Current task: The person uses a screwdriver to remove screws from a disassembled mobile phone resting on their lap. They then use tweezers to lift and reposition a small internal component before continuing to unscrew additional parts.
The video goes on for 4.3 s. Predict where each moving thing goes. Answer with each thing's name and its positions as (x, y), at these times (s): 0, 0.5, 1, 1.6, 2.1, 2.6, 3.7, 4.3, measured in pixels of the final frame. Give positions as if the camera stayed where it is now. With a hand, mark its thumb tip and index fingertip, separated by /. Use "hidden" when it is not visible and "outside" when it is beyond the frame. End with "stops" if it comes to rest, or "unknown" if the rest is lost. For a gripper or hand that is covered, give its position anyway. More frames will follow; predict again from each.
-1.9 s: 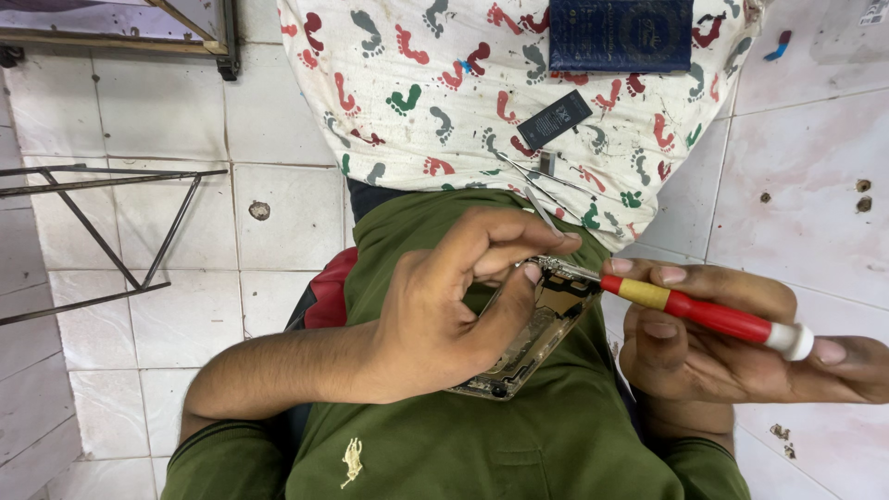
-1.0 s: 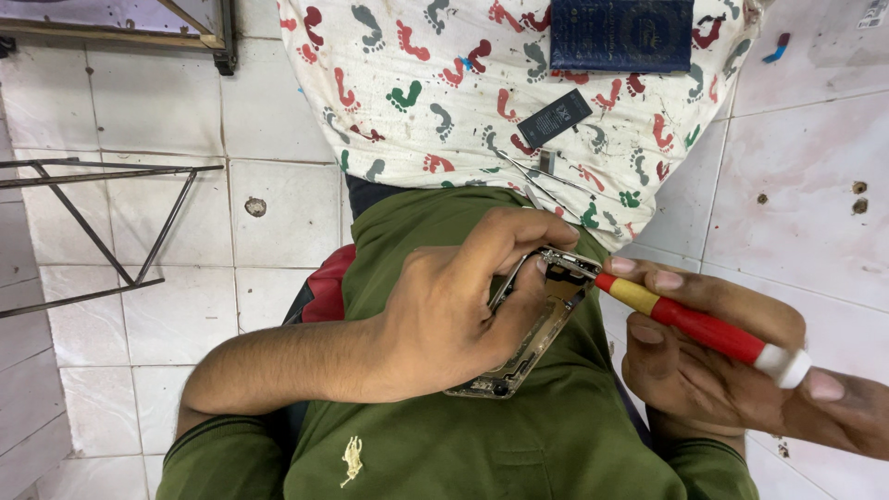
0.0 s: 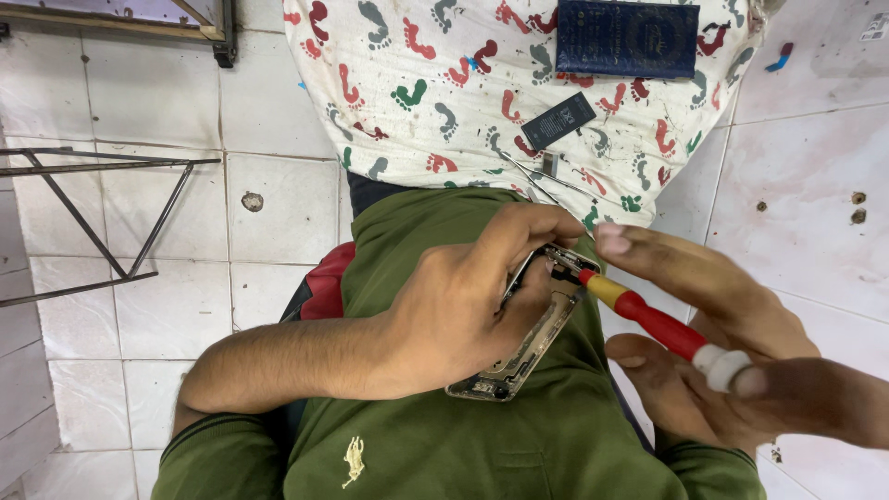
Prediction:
red and yellow screwdriver: (645, 315) (649, 313) (732, 335) (774, 347) (747, 342) (713, 346) (553, 306) (683, 315)
opened gold phone housing: (522, 324) (521, 329) (538, 331) (536, 327) (528, 323) (522, 318) (512, 309) (537, 312)
left hand: (546, 271)/(560, 216) (542, 271)/(554, 224) (551, 287)/(571, 223) (535, 279)/(572, 254) (526, 271)/(551, 250) (527, 265)/(546, 238) (523, 242)/(536, 223) (538, 311)/(565, 293)
right hand: (577, 308)/(612, 210) (580, 308)/(634, 286) (675, 322)/(685, 288) (786, 383)/(717, 320) (761, 374)/(693, 309) (742, 345)/(632, 280) (538, 324)/(607, 270) (666, 321)/(750, 264)

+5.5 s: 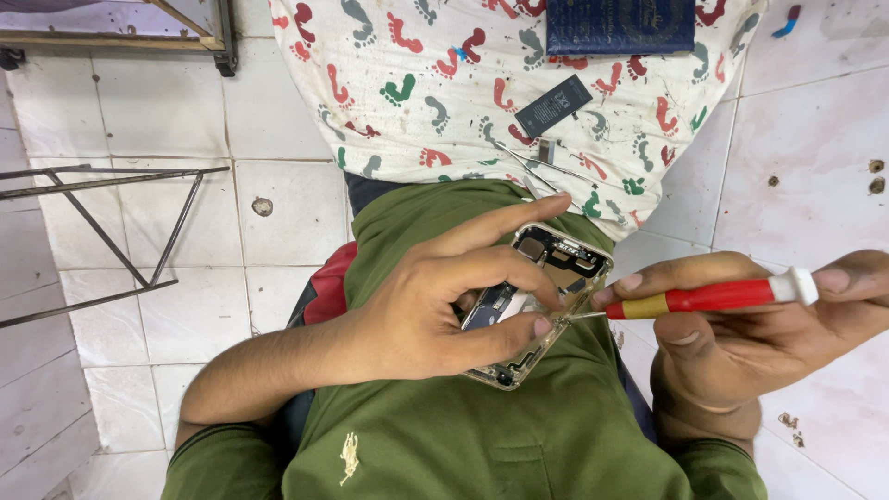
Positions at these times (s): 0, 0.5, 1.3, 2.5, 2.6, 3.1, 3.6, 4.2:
red and yellow screwdriver: (685, 300) (677, 299) (707, 348) (707, 298) (690, 299) (668, 287) (662, 304) (668, 340)
opened gold phone housing: (536, 307) (537, 308) (539, 312) (517, 312) (514, 314) (511, 317) (516, 320) (524, 327)
left hand: (531, 330)/(547, 307) (524, 326)/(536, 313) (531, 323)/(524, 310) (525, 251)/(537, 225) (523, 251)/(534, 229) (519, 251)/(530, 229) (526, 252)/(542, 232) (535, 264)/(554, 243)
right hand: (679, 308)/(734, 251) (671, 312)/(718, 255) (689, 363)/(692, 309) (686, 320)/(698, 293) (674, 297)/(686, 280) (643, 278)/(652, 265) (592, 306)/(645, 255) (635, 355)/(674, 285)

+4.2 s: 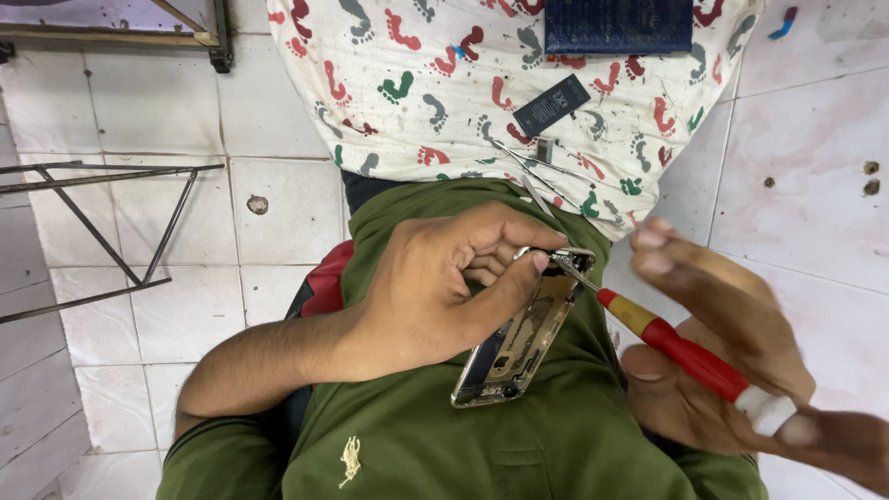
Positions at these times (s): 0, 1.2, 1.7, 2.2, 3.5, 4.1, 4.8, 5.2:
red and yellow screwdriver: (667, 339) (706, 273) (655, 303) (626, 299) (617, 313) (628, 306) (613, 329) (603, 314)
opened gold phone housing: (522, 326) (516, 311) stops
left hand: (534, 263)/(553, 242) (508, 257)/(539, 222) (501, 260)/(535, 210) (500, 259)/(530, 210) (484, 261)/(535, 212) (499, 273)/(548, 213) (510, 269)/(543, 217) (501, 264)/(541, 216)
right hand: (634, 355)/(673, 284) (695, 281)/(858, 283) (620, 309)/(655, 267) (602, 307)/(608, 274) (592, 321)/(627, 270) (588, 310)/(657, 265) (595, 347)/(643, 327) (574, 320)/(610, 267)

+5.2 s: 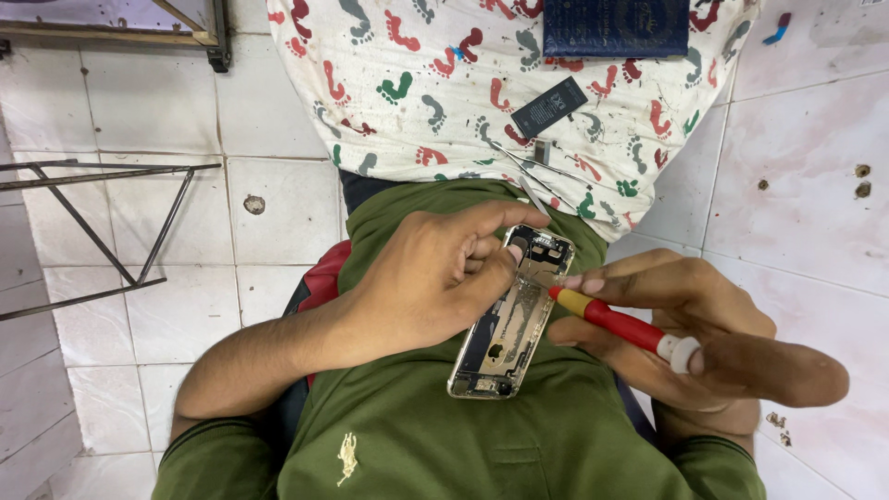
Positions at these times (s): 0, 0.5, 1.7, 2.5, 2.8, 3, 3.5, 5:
red and yellow screwdriver: (600, 312) (688, 289) (694, 260) (678, 267) (681, 277) (673, 288) (657, 304) (655, 295)
opened gold phone housing: (511, 312) (525, 311) (523, 296) (523, 295) (532, 298) (535, 299) stops
left hand: (499, 263)/(539, 216) (525, 262)/(565, 219) (521, 293)/(536, 275) (527, 310)/(549, 281) (532, 324)/(540, 296) (541, 326)/(543, 300) (529, 323)/(542, 302) (525, 315)/(544, 290)
right hand: (571, 319)/(607, 266) (668, 301)/(789, 271) (697, 261)/(826, 219) (677, 279)/(790, 242) (676, 282)/(795, 238) (664, 296)/(768, 249) (640, 301)/(677, 279) (635, 303)/(656, 282)

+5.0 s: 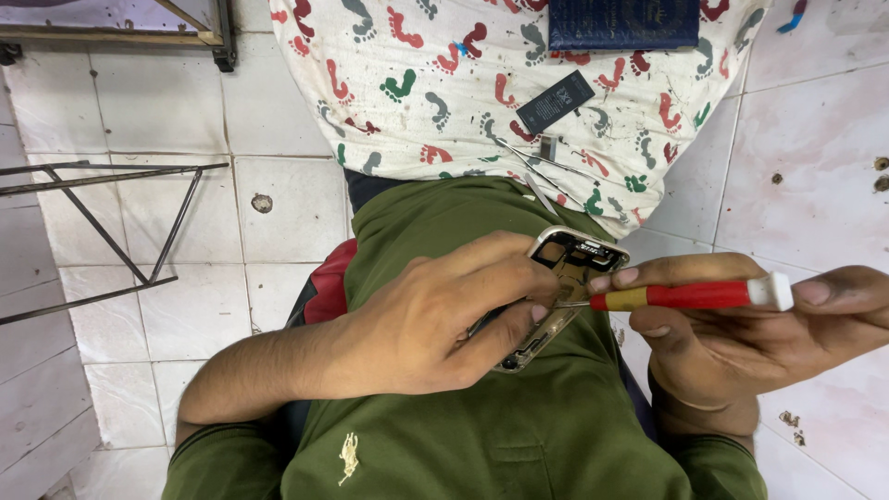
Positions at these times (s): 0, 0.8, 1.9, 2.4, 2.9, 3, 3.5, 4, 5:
red and yellow screwdriver: (664, 296) (665, 290) (665, 294) (674, 296) (672, 295) (670, 295) (671, 288) (681, 289) (701, 333)
opened gold phone housing: (546, 300) (549, 301) (545, 304) (539, 305) (539, 300) (539, 299) (540, 296) (539, 301) (534, 316)
left hand: (531, 316)/(550, 291) (535, 310)/(548, 285) (545, 315)/(560, 270) (529, 324)/(531, 286) (535, 316)/(539, 294) (531, 313)/(534, 297) (525, 309)/(536, 292) (526, 295)/(533, 276) (527, 306)/(526, 285)
right hand: (643, 304)/(665, 282) (650, 302)/(666, 273) (655, 301)/(725, 245) (663, 297)/(713, 267) (657, 299)/(775, 269) (658, 298)/(780, 266) (657, 301)/(718, 252) (668, 284)/(763, 241) (689, 353)/(704, 300)

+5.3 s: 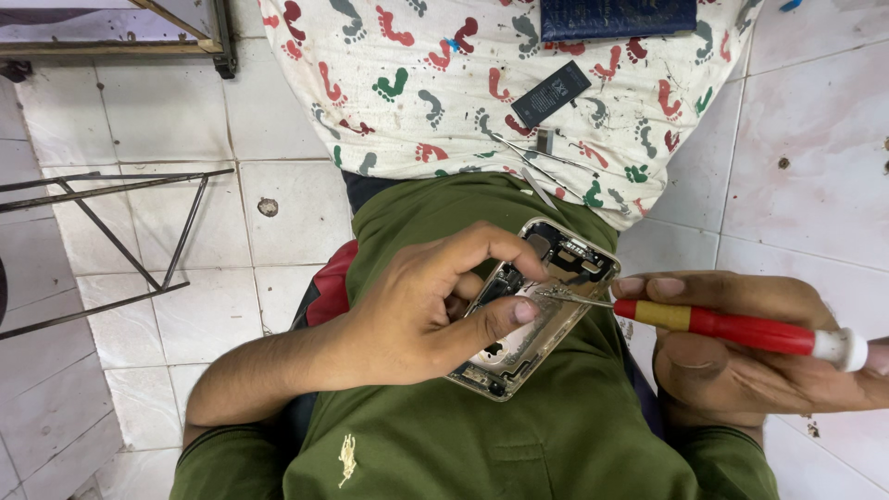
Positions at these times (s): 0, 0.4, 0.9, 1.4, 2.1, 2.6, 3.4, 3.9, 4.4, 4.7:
red and yellow screwdriver: (706, 322) (666, 299) (645, 292) (626, 312) (641, 327) (638, 326) (642, 320) (709, 310) (744, 331) (728, 344)
opened gold phone housing: (531, 308) (516, 306) (513, 306) (512, 308) (514, 314) (515, 314) (512, 316) (519, 314) (523, 336) (533, 334)
left hand: (525, 314)/(530, 273) (511, 309)/(542, 220) (514, 315)/(539, 217) (507, 312)/(539, 220) (510, 313)/(549, 223) (513, 313)/(550, 219) (508, 320)/(541, 222) (521, 322)/(548, 260) (533, 360)/(531, 326) (537, 359)/(535, 326)
right hand: (692, 344)/(700, 293) (645, 306)/(673, 280) (615, 290)/(630, 238) (621, 337)/(636, 301) (597, 314)/(633, 273) (592, 342)/(617, 294) (601, 325)/(601, 292) (682, 336)/(661, 278) (731, 353)/(700, 309) (701, 322)/(684, 295)

